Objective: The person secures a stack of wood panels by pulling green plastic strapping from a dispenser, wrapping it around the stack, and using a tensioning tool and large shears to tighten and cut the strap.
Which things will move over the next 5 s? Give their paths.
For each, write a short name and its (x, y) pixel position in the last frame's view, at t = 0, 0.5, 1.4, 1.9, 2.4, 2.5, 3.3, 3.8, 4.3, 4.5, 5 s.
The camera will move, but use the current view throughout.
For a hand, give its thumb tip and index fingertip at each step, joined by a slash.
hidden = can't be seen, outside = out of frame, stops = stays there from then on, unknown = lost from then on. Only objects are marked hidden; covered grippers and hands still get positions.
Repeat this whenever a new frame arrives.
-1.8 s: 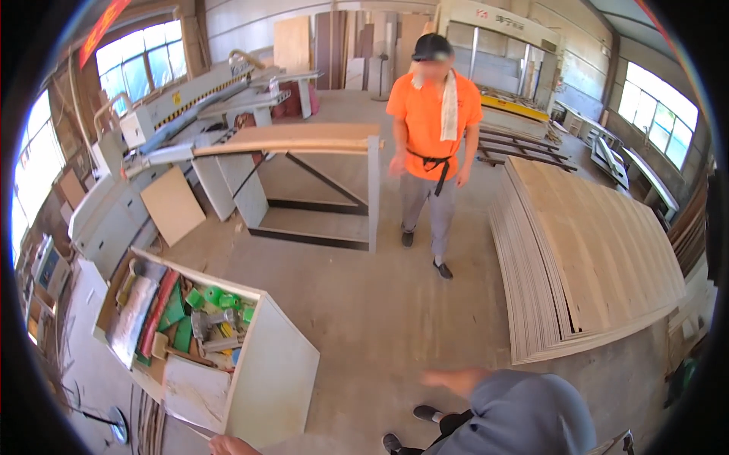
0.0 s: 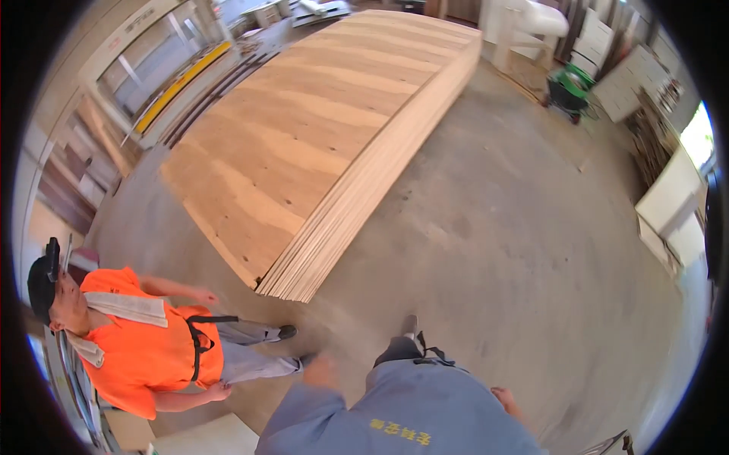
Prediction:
green plastic strapping: (572, 82) (572, 82) (572, 82) (572, 82) (572, 82) (572, 82) (572, 82) (583, 89) (585, 92) (583, 90) (587, 83)
left hand: (336, 366)/(334, 362) (480, 169)/(474, 159) (495, 140)/(493, 143) (504, 118)/(503, 121) (521, 103)/(520, 105) (528, 98)/(527, 99) (565, 82)/(563, 83) (566, 87)/(564, 87) (565, 86)/(564, 87) (566, 81)/(564, 82) (564, 79)/(564, 81)
right hand: (492, 390)/(491, 388) (544, 324)/(539, 329) (577, 190)/(575, 193) (579, 181)/(579, 182) (593, 122)/(592, 126) (593, 127)/(592, 129) (616, 114)/(616, 118) (612, 102)/(612, 107) (613, 103)/(613, 107) (613, 110)/(613, 114) (602, 100)/(601, 100)

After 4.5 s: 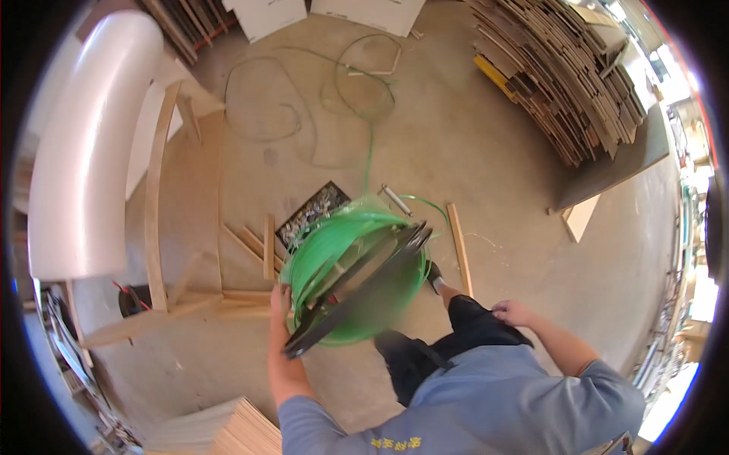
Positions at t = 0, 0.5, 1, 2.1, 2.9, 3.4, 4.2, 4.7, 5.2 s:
green plastic strapping: (342, 250) (341, 242) (312, 210) (498, 415) outside outside (551, 452) (566, 451) outside
left hand: (288, 283)/(286, 281) (283, 292)/(283, 286) (254, 274)/(251, 258) (491, 447)/(485, 439) unknown
right hand: (497, 315)/(495, 310) (420, 235)/(412, 221) (451, 210)/(447, 197) (489, 325)/(477, 314) (520, 419)/(515, 412) (554, 392)/(553, 388) (578, 434)/(580, 431) (566, 447)/(567, 446) (568, 443)/(561, 445)

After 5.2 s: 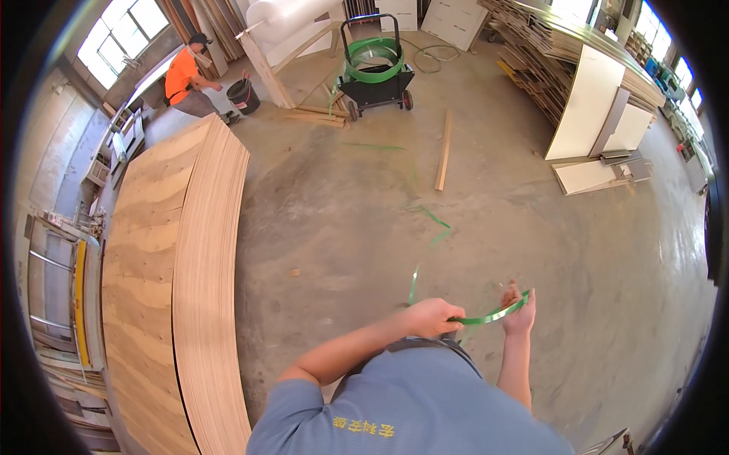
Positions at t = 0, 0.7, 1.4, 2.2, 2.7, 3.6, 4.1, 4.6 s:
green plastic strapping: (492, 316) (492, 216) (202, 102) (194, 108) (189, 91) (173, 90) (178, 99) (184, 109)
left hand: (458, 326)/(460, 320) (212, 232)/(212, 214) (188, 117)/(200, 113) (155, 69)/(159, 66) (148, 80)/(150, 80) (119, 89)/(118, 86) (124, 100)/(122, 100) (128, 109)/(126, 112)
right hand: (531, 289)/(515, 284) (538, 180)/(539, 174) (222, 145)/(218, 144) (308, 172)/(313, 173) (252, 112)/(257, 111) (276, 95)/(280, 95) (285, 93)/(289, 93) (297, 103)/(300, 104)

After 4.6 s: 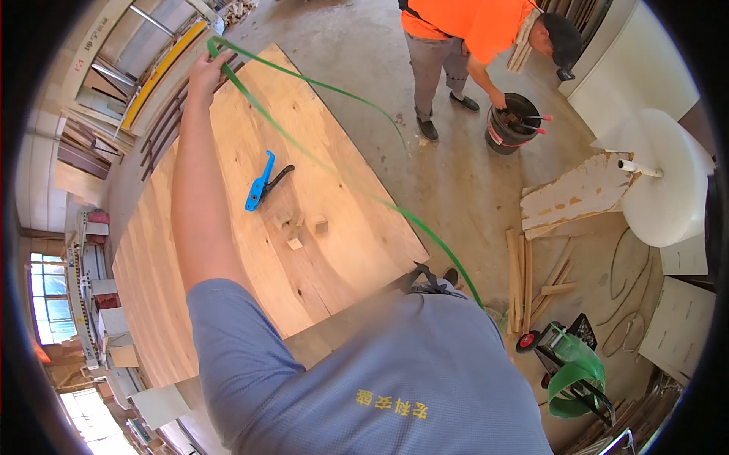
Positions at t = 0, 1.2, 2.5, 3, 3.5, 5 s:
green plastic strapping: (376, 200) (442, 211) (428, 210) (444, 220) (408, 164) (461, 250)
left hand: (231, 50)/(227, 51) outside (408, 199)/(420, 208) (428, 184)/(428, 193) (373, 93)/(355, 85) (430, 212)/(441, 223)
right hand: (495, 355)/(495, 353) (507, 342)/(508, 346) (434, 207)/(433, 201) (468, 267)/(473, 256) (485, 295)/(489, 289) (477, 258)/(477, 259)

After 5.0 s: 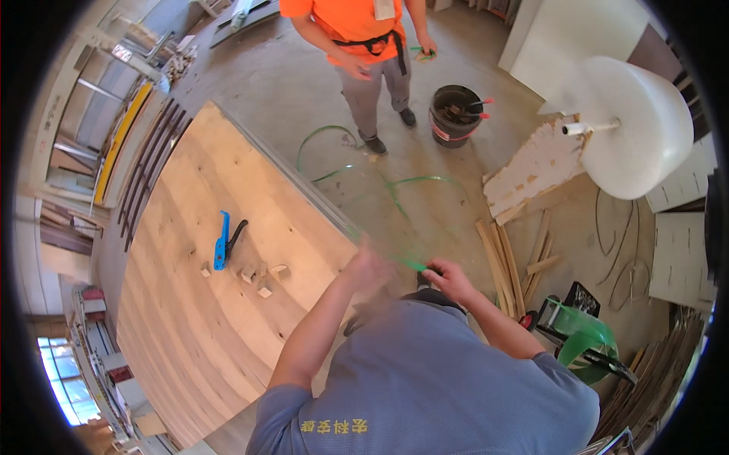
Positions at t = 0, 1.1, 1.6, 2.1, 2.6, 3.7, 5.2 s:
green plastic strapping: (415, 266) (332, 205) (389, 182) (399, 172) (363, 184) (415, 249) (387, 362)
left hand: (373, 236)/(390, 243) (211, 106)/(214, 104) (317, 233)/(312, 229) (332, 307)/(313, 300) (345, 307)/(326, 295) (341, 277)/(327, 259) (349, 283)/(346, 263)
right hand: (432, 272)/(435, 271) (467, 322)/(467, 314) (461, 292)/(458, 295) (470, 277)/(470, 286) (458, 293)/(457, 302) (448, 298)/(450, 302) (373, 342)/(374, 343)

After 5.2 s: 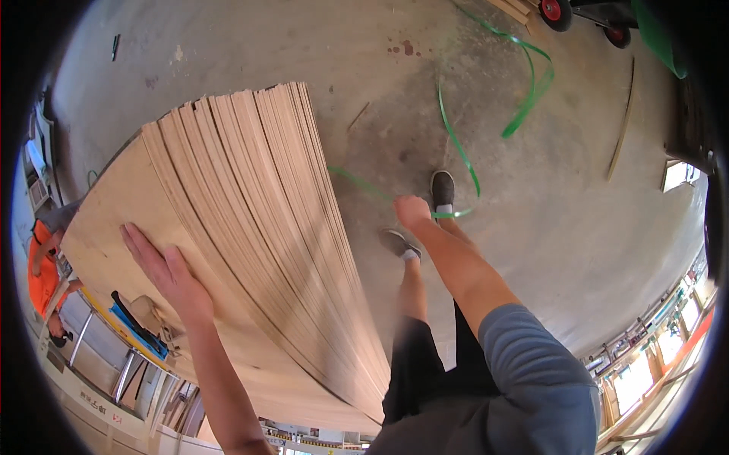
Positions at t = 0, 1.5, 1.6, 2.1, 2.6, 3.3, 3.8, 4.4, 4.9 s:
green plastic strapping: (444, 214) (451, 214) (459, 231) (465, 443) outside hidden (127, 419) outside outside
left hand: (165, 245)/(131, 227) (167, 270)/(141, 266) (192, 261)/(160, 234) (201, 223)/(162, 211) (313, 365)/(255, 349) (289, 338)/(250, 318) (162, 402)/(151, 383) (216, 343)/(226, 353) (194, 416)/(188, 408)
right hand: (400, 209)/(402, 208) (419, 229)/(419, 229) (422, 253)/(423, 254) (380, 436)/(394, 433) outside unknown

